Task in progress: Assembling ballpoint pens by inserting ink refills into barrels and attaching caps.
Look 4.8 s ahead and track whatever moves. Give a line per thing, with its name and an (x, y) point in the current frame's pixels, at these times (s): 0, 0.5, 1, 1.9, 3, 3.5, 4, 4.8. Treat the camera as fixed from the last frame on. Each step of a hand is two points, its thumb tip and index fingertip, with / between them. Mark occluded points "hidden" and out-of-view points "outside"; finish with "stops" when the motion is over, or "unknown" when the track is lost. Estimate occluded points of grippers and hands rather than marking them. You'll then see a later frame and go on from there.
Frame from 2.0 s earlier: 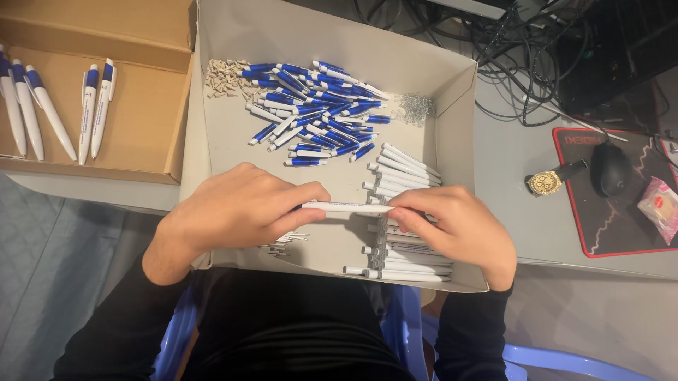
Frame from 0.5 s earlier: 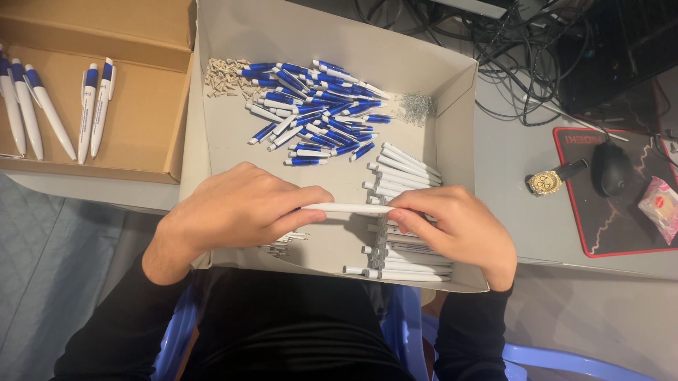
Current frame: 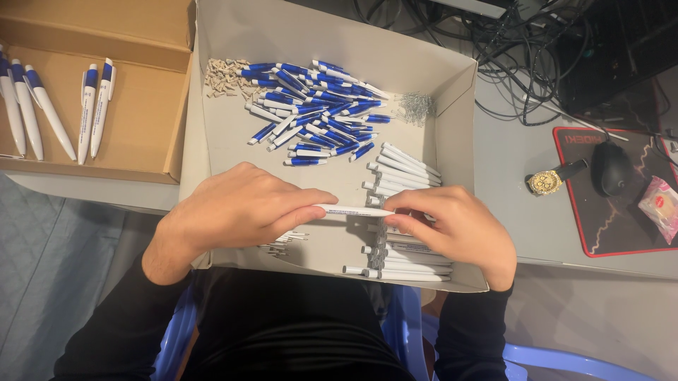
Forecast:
white ballpoint pen with blue cap: (333, 210) (331, 209) (330, 210) (335, 187) (304, 168) hidden hidden (73, 105)
left hand: (320, 213)/(323, 213) (318, 219)/(323, 202) (316, 219)/(326, 198) (312, 194)/(322, 181) (281, 174)/(285, 155) unknown
right hand: (392, 216)/(382, 217) (395, 213)/(383, 221) (395, 210)/(388, 224) (402, 194)/(385, 202) (397, 212)/(384, 211) (399, 217)/(395, 223) (402, 216)/(393, 219) (402, 214)/(394, 228)

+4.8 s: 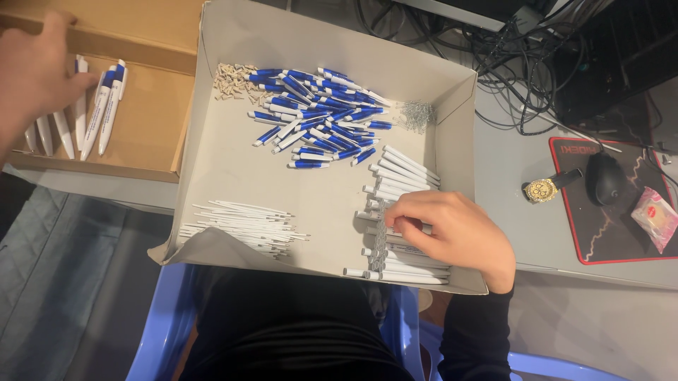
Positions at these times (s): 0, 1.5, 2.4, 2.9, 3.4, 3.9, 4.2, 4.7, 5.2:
thin white ink refill: hidden hidden hidden (258, 214) (313, 176) (320, 185) (321, 188) (318, 184) (328, 187)
left hand: (100, 75)/(68, 22) (238, 210)/(241, 209) (238, 205)/(234, 213) (246, 207)/(242, 209) (299, 176)/(304, 172) (298, 185)/(298, 183) (303, 185)/(296, 186) (301, 183)/(290, 183) (313, 185)/(303, 183)
right hand: (403, 219)/(395, 231) (401, 221)/(391, 226) (405, 134)/(404, 129) (413, 122)/(423, 123) (390, 168)/(400, 173) (380, 200)/(363, 181) (374, 202)/(359, 188) (374, 202)/(359, 188) (363, 199)/(349, 190)

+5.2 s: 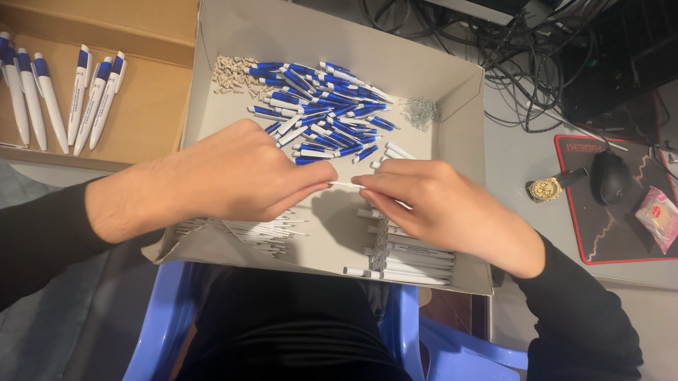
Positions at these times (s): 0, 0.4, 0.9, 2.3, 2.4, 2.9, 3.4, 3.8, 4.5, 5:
thin white ink refill: (331, 183) (335, 180) (343, 179) (318, 162) (318, 163) (315, 166) (326, 175) (349, 142) hidden hidden
small metal spring: (357, 187) (349, 182) (350, 179) (350, 165) (349, 166) (344, 170) hidden hidden hidden hidden
white pen barrel: hidden hidden hidden (411, 175) (406, 176) (396, 179) (383, 187) (362, 190) (353, 209) (352, 213)
left hand: (315, 181)/(305, 179) (304, 177)/(314, 178) (285, 169)/(321, 176) (299, 160)/(287, 161) (299, 161)/(285, 161) (290, 163)/(279, 166) (313, 182)/(319, 171) (306, 152)/(359, 85) (238, 64)/(260, 64) (219, 66)/(220, 84)
right hand: (366, 197)/(352, 187) (369, 189)/(366, 194) (358, 178)/(355, 212) (396, 177)/(394, 170) (396, 183)/(392, 176) (388, 188)/(384, 181) (369, 190)/(352, 178) (367, 193)/(361, 183) (358, 215)/(353, 204) (358, 217)/(351, 207)

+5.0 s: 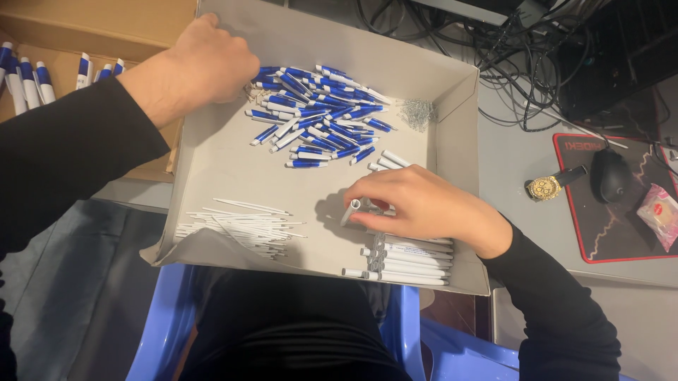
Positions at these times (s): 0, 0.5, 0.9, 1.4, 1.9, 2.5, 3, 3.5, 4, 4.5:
white pen barrel: (350, 214) (349, 212) (350, 209) (351, 202) (357, 207) (358, 204) (355, 194) (355, 196) (355, 194) (370, 178)
small beige click insert: hidden hidden hidden (364, 174) (371, 180) (370, 187) (367, 181) (365, 181) (363, 178) (361, 168)
blue pen cap with white clip: hidden hidden hidden hidden hidden hidden hidden (294, 135) (292, 142) (317, 136)
left hand: (218, 72)/(219, 89) (225, 78)/(224, 93) (277, 90)/(279, 95) (358, 174)/(361, 179) (369, 180)/(371, 185) (366, 189)/(364, 195) (315, 122)/(326, 125) (279, 140)/(279, 134) (274, 141)/(258, 140) (299, 140)/(294, 142)
right hand: (356, 218)/(349, 208) (355, 216)/(349, 207) (355, 209)/(351, 206) (360, 204)/(357, 199) (359, 204)/(362, 199) (359, 202)/(369, 200) (360, 193)/(359, 192) (360, 189)/(353, 192) (358, 188)/(359, 193) (365, 182)/(366, 181)

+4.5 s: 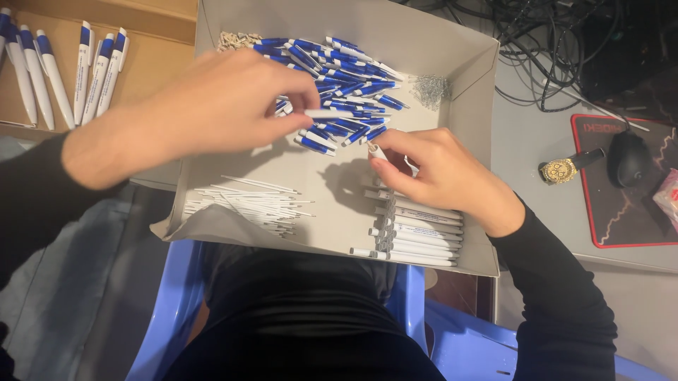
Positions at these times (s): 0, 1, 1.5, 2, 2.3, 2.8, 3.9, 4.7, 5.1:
white pen barrel: (381, 159) (395, 165) (400, 172) (401, 168) (357, 166) (371, 171) (362, 174) (369, 174) (368, 174)
blue pen cap with white clip: (327, 113) (346, 159) (344, 163) (342, 158) (308, 155) hidden (312, 168) stops
left hand: (308, 118)/(302, 119) (328, 164)/(329, 163) (356, 168)/(355, 170) (347, 166)/(331, 171) (304, 156)/(285, 170) (322, 162)/(302, 175) (329, 183)/(321, 170) (329, 173)/(310, 177) (328, 167)/(299, 180)
right hand: (376, 162)/(378, 162) (370, 174)/(363, 164) (379, 175)/(376, 151) (396, 173)/(391, 150) (406, 190)/(397, 171) (403, 183)/(403, 179) (404, 181)/(404, 190) (399, 186)/(398, 177) (400, 186)/(397, 181)

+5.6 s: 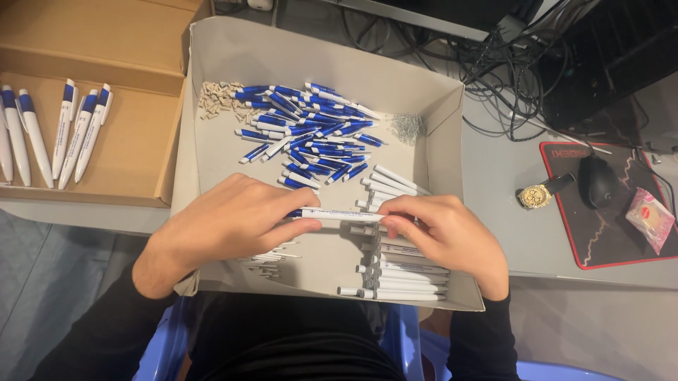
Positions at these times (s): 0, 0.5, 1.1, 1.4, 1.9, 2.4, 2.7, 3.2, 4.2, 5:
left hand: (315, 226)/(297, 221) (314, 218)/(296, 223) (311, 208)/(287, 224) (315, 221)/(298, 222) (310, 220)/(330, 195) (308, 211)/(329, 197) (303, 206)/(331, 193) (311, 222)/(325, 199) (309, 216)/(331, 193) (308, 213)/(329, 198)

